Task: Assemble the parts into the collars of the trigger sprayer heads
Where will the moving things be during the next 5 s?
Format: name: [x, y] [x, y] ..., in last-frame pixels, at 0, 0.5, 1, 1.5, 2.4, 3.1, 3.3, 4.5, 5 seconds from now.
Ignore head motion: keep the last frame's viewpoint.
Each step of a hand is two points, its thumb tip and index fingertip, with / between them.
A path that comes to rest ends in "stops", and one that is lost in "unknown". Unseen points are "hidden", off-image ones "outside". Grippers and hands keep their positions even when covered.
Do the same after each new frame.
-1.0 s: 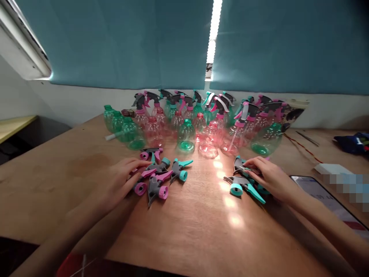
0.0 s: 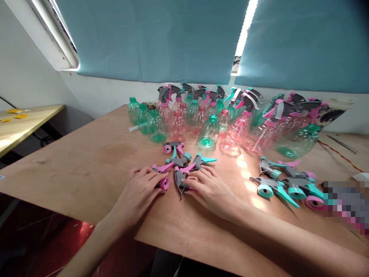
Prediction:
pink and grey trigger sprayer head: [162, 179] [198, 188] [255, 173] [254, 172] [259, 176] [259, 175] [260, 176] [265, 181] [243, 162]
small white ring washer: hidden [198, 195] [256, 177] [254, 176] [259, 180] [260, 180] [260, 180] hidden [278, 174]
left hand: [163, 186]/[169, 180] [199, 202]/[202, 189] [255, 185]/[261, 177] [255, 181]/[256, 173] [255, 185]/[263, 177] [256, 184]/[262, 177] [256, 185]/[264, 177] [260, 189]/[265, 184] [245, 171]/[245, 163]
right hand: [189, 190]/[184, 183] [197, 189]/[193, 178] [281, 162]/[276, 163] [263, 186]/[262, 178] [262, 190]/[264, 184] [261, 188]/[262, 180] [260, 189]/[264, 182] [271, 183]/[270, 187] [286, 175]/[282, 175]

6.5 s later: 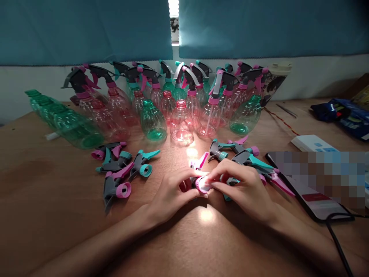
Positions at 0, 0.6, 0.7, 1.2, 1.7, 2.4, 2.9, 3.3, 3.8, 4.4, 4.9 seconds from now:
pink and grey trigger sprayer head: [199, 179] [200, 179] [201, 179] [201, 181] [203, 182] [202, 180] [201, 177] [202, 178] [201, 176] [223, 156] [232, 156]
small white ring washer: [204, 184] [204, 183] [204, 183] [204, 185] hidden hidden [203, 180] [204, 181] [204, 180] [231, 162] [246, 164]
left hand: [204, 193]/[208, 182] [202, 190]/[208, 178] [202, 190]/[208, 180] [205, 193]/[208, 183] [206, 192]/[208, 190] [206, 191]/[207, 188] [203, 187]/[208, 179] [204, 188]/[209, 179] [204, 188]/[206, 176] [225, 171]/[236, 156] [209, 179]/[216, 170]
right hand: [208, 183]/[209, 184] [216, 188]/[207, 173] [216, 189]/[206, 173] [213, 190]/[204, 171] [211, 191]/[205, 163] [211, 188]/[204, 163] [211, 185]/[206, 163] [209, 185]/[207, 168] [211, 179]/[215, 174] [264, 135]/[278, 132] [255, 144]/[256, 142]

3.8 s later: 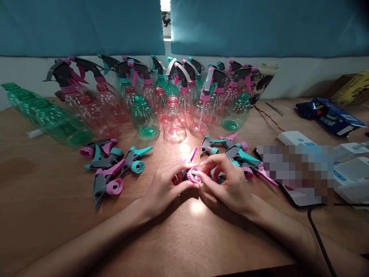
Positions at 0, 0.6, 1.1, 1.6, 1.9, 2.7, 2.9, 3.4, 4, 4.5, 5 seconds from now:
pink and grey trigger sprayer head: [192, 172] [214, 152] [222, 152] stops
pink and grey trigger sprayer head: [107, 183] [107, 183] [107, 183] [100, 195] [109, 191] [164, 176] [172, 172] [172, 174] [171, 177] [170, 178] [173, 180]
small white ring washer: [194, 175] [220, 157] [233, 158] hidden hidden hidden hidden hidden hidden hidden hidden
small white ring washer: [115, 186] [115, 186] [115, 186] hidden hidden [168, 181] [176, 176] [173, 179] [173, 180] [173, 182] [175, 184]
left hand: [195, 182]/[197, 171] [214, 166]/[225, 151] [199, 173]/[206, 165] [102, 210]/[117, 199] [112, 205]/[117, 186] [169, 190]/[170, 174] [177, 184]/[180, 171] [174, 187]/[178, 172] [174, 188]/[175, 176] [171, 187]/[174, 177] [172, 188]/[177, 180]
right hand: [201, 173]/[204, 168] [249, 130]/[261, 128] [241, 139]/[243, 138] [194, 175]/[195, 179] [162, 204]/[159, 201] [183, 177]/[186, 162] [180, 180]/[180, 170] [175, 187]/[177, 174] [173, 195]/[176, 181] [169, 203]/[171, 177] [170, 211]/[172, 184]

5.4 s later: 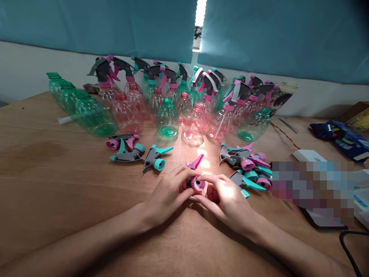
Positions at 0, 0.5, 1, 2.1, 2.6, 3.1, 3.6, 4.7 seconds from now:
small white ring washer: [198, 184] hidden hidden [205, 183] [213, 177] [213, 172] [207, 182] [205, 189]
left hand: [194, 188]/[203, 180] [195, 191]/[207, 182] [195, 193]/[208, 185] [198, 190]/[208, 179] [197, 188]/[205, 177] [195, 187]/[205, 176] [196, 192]/[207, 179] [201, 195]/[208, 182]
right hand: [196, 199]/[197, 181] [197, 202]/[195, 189] [197, 198]/[196, 191] [205, 188]/[205, 190] [211, 179]/[212, 169] [215, 176]/[215, 174] [210, 182]/[209, 181] [214, 194]/[212, 183]

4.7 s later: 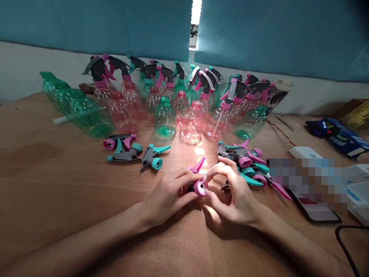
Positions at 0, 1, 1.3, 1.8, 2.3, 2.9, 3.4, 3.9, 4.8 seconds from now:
pink and grey trigger sprayer head: [241, 156] [241, 156] [241, 156] [241, 156] [241, 156] [241, 156] [241, 156] [241, 156] [225, 155]
pink and grey trigger sprayer head: [198, 183] [201, 184] [199, 182] [197, 183] [192, 175] [196, 165] [217, 147] [201, 144] [201, 144]
small white ring washer: [202, 187] hidden hidden hidden [199, 180] [212, 173] hidden hidden hidden
left hand: [198, 194]/[205, 180] [198, 193]/[206, 189] [198, 190]/[207, 180] [199, 193]/[208, 184] [193, 185]/[205, 170] [209, 179]/[216, 172] [237, 163]/[249, 153] [194, 162]/[201, 158] [157, 174]/[166, 163]
right hand: [211, 192]/[208, 181] [208, 191]/[203, 173] [211, 189]/[206, 170] [205, 189]/[200, 175] [216, 175]/[221, 161] [230, 168]/[242, 158] [274, 144]/[283, 140] [227, 153]/[236, 143] [222, 156]/[225, 146]

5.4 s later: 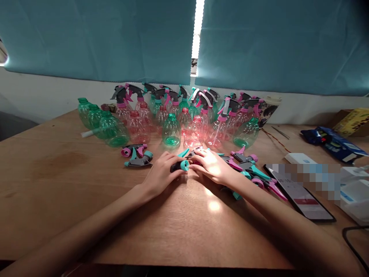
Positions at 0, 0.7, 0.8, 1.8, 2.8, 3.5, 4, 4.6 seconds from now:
pink and grey trigger sprayer head: [201, 153] [214, 156] stops
teal and grey trigger sprayer head: [181, 163] [192, 170] [193, 170] [194, 172] [198, 178] [186, 166] stops
small white ring washer: [186, 165] [194, 174] [195, 173] [196, 176] [200, 181] [200, 180] [194, 189] [196, 203]
left hand: [186, 171]/[187, 163] [195, 179]/[196, 170] [195, 179]/[196, 170] [194, 182]/[200, 172] [196, 185]/[202, 177] [188, 173]/[189, 166] stops
right hand: [190, 168]/[189, 162] [206, 169]/[203, 168] [204, 174]/[199, 173] [198, 182]/[195, 175] [202, 178]/[202, 182] [204, 177]/[203, 181] [197, 187]/[196, 191] [198, 187]/[201, 191]

